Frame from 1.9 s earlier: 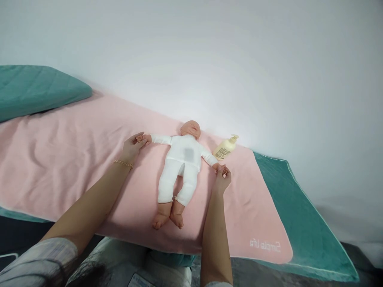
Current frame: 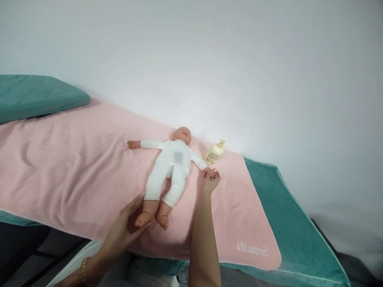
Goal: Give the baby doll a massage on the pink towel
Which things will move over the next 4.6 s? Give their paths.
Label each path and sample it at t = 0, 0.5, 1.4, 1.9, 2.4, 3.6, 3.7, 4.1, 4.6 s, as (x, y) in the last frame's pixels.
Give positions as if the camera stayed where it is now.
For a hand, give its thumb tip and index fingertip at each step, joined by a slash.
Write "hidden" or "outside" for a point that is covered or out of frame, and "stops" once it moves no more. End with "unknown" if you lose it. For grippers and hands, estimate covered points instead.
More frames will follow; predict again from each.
right hand: (211, 168)/(215, 169) (207, 160)/(210, 156) (207, 161)/(210, 158) unknown

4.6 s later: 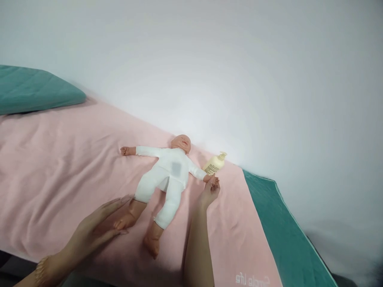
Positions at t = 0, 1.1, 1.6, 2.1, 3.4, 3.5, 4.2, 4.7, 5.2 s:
right hand: (205, 175)/(209, 170) (209, 176)/(212, 175) (216, 180)/(211, 184) (205, 176)/(208, 172) (214, 182)/(212, 182) (214, 183)/(212, 182) (202, 175)/(206, 171) (181, 176)/(174, 171) (208, 176)/(212, 175)

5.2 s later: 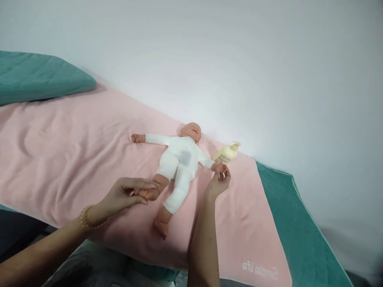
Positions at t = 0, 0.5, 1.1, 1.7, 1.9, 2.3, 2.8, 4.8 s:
left hand: (150, 197)/(154, 186) (134, 224)/(141, 217) (156, 183)/(158, 171) (170, 154)/(172, 147) (162, 166)/(166, 158) (136, 218)/(146, 209) (139, 225)/(147, 218) (130, 177)/(138, 176)
right hand: (219, 167)/(223, 165) (224, 171)/(223, 173) (209, 167)/(212, 161) (195, 166)/(192, 160) (208, 166)/(212, 161) (222, 172)/(223, 173) (224, 170)/(224, 173) (195, 200)/(201, 189)

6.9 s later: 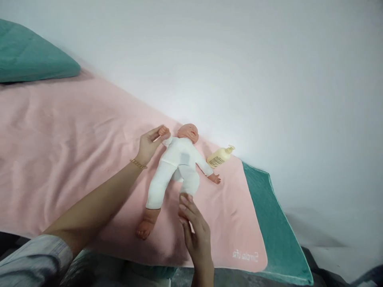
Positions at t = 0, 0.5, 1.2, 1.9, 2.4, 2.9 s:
left hand: (168, 135)/(166, 128) (138, 121)/(143, 133) (162, 134)/(159, 128) (177, 154)/(181, 154) unknown
right hand: (184, 216)/(180, 204) (169, 238)/(166, 225) (179, 226)/(185, 211) (193, 188)/(199, 175) (180, 226)/(182, 212) (171, 234)/(171, 221)

